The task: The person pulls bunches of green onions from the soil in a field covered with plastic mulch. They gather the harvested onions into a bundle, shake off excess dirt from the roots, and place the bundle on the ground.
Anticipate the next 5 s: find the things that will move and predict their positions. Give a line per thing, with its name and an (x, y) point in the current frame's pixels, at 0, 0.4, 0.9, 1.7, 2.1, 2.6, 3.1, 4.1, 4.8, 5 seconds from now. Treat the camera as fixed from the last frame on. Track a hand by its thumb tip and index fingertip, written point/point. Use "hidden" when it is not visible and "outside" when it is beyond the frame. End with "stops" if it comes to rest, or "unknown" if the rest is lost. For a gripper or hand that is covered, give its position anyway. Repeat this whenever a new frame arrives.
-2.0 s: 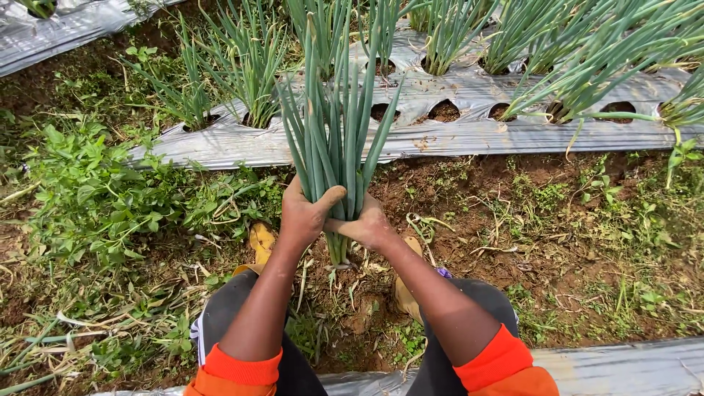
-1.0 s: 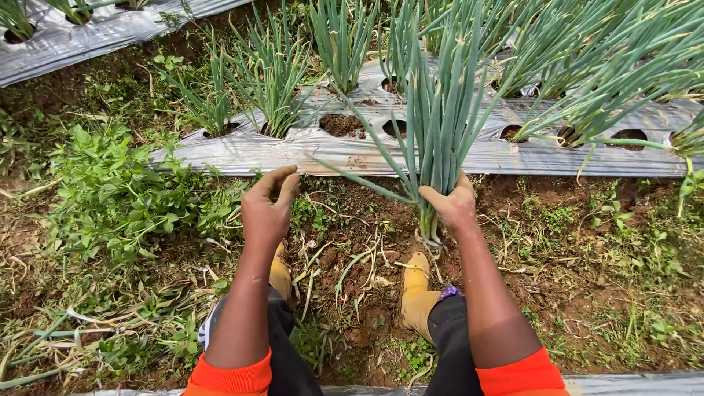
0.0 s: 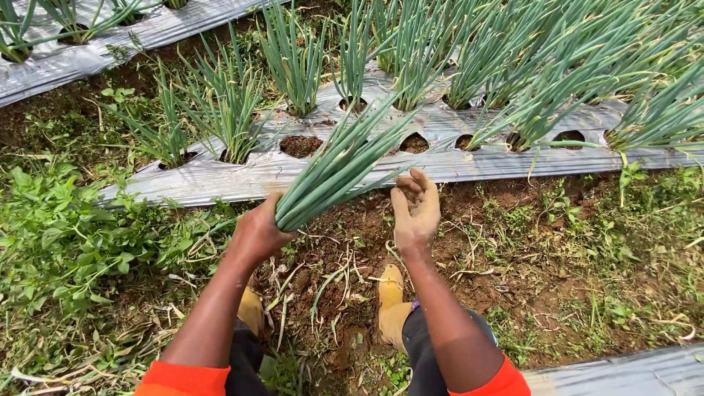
bunch of green onions: (319, 185) (301, 200) (304, 201) (285, 181) (289, 184) (303, 200) (305, 198) (242, 224) (254, 223) (257, 222)
left hand: (298, 239)/(287, 203) (268, 230)/(268, 199) (267, 227)/(270, 197) (254, 226)/(250, 194) (262, 235)/(259, 202) (266, 238)/(270, 202) (269, 238)/(273, 202) (207, 276)/(201, 237) (217, 270)/(220, 233) (217, 268)/(223, 231)
right hand: (396, 190)/(413, 171) (376, 200)/(380, 186) (383, 205)/(380, 200) (412, 193)/(412, 189) (380, 199)/(380, 199) (378, 194)/(380, 183) (377, 194)/(381, 188) (318, 212)/(316, 204) (334, 212)/(332, 207) (339, 208)/(336, 203)

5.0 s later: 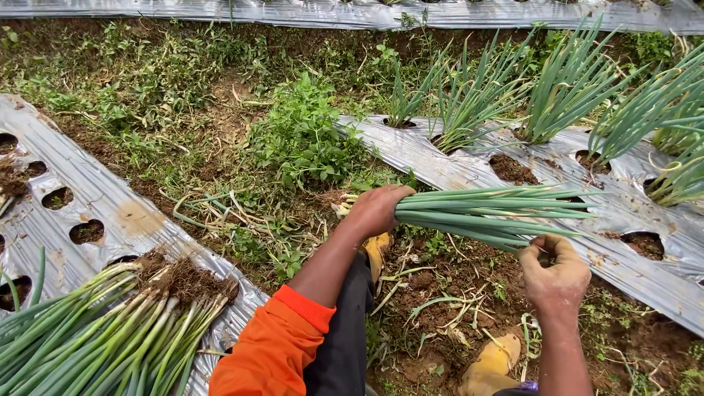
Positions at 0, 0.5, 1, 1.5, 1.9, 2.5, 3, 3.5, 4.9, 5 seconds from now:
right hand: (531, 251)/(530, 244) (573, 249)/(574, 245) stops

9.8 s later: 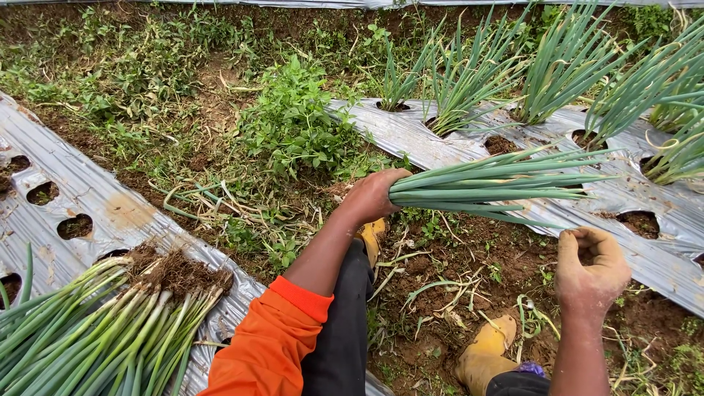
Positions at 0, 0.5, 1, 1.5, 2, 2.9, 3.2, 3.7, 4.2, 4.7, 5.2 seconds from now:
bunch of green onions: (445, 189) (446, 190) (447, 190) (448, 189) (429, 188) (428, 200) (423, 199) (425, 197) (422, 193) (408, 191) (423, 194)
left hand: (395, 209)/(414, 179) (396, 209)/(413, 179) (396, 209)/(414, 181) (396, 211)/(415, 182) (390, 209)/(406, 178) (381, 207)/(397, 182) (376, 210)/(391, 179) (375, 205)/(392, 178) (373, 202)/(391, 171) (373, 197)/(387, 172) (384, 199)/(399, 176)
right hand: (569, 234)/(572, 232) (570, 236)/(572, 233) (572, 237)/(575, 233) (571, 235)/(574, 234) (572, 238)/(574, 233) (554, 230)/(558, 222) (547, 233)/(549, 224) (547, 238)/(549, 230) (544, 244)/(544, 240) (526, 258)/(523, 252) (566, 241)/(564, 239)

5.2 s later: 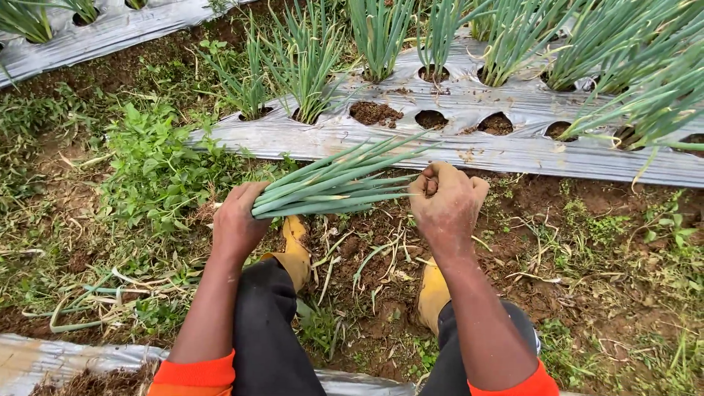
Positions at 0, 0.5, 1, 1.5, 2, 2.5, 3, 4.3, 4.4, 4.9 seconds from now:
left hand: (269, 213)/(269, 186) (262, 214)/(261, 187) (266, 209)/(270, 187) (269, 206)/(272, 186) (271, 206)/(275, 187) (277, 203)/(283, 185) (256, 207)/(259, 186) (257, 197)/(255, 181) (256, 196)/(254, 181) (262, 194)/(266, 181)
right hand: (424, 178)/(422, 177) (453, 167)/(450, 163) (405, 194)/(402, 179) (395, 191)/(399, 174) (396, 191)/(396, 185) (414, 182)/(417, 181) (517, 161)/(518, 160) (507, 171)/(504, 171) (493, 169)/(483, 172) (432, 186)/(430, 177)

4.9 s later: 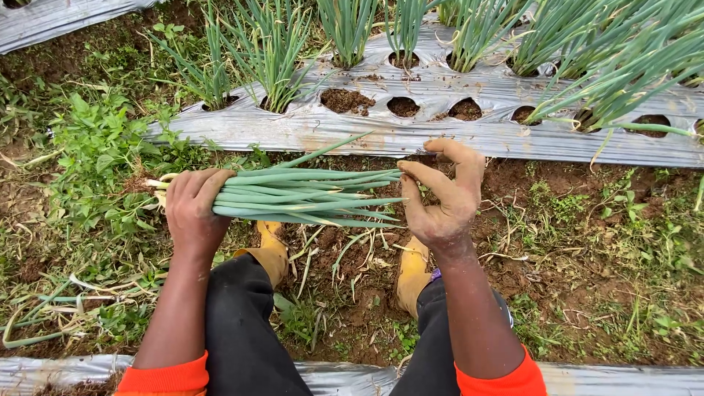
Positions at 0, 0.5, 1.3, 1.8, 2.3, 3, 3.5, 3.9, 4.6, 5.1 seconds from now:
bunch of green onions: (269, 195) (274, 195) (282, 194) (295, 189) (287, 189) (292, 180) (298, 183) stops
left hand: (229, 189)/(233, 174) (235, 189)/(240, 172) (241, 190)/(253, 171) (252, 195)/(261, 173) (242, 211)/(250, 184) (252, 202)/(253, 178) (255, 203)/(260, 178) stops
right hand: (404, 174)/(402, 165) (404, 189)/(404, 184) (389, 195)/(387, 194) (403, 176)/(400, 176) (504, 141)/(504, 140) (380, 175)/(378, 171) (398, 166)/(399, 156) (399, 170)/(397, 171) (384, 179)/(379, 171) (373, 183)/(371, 179)

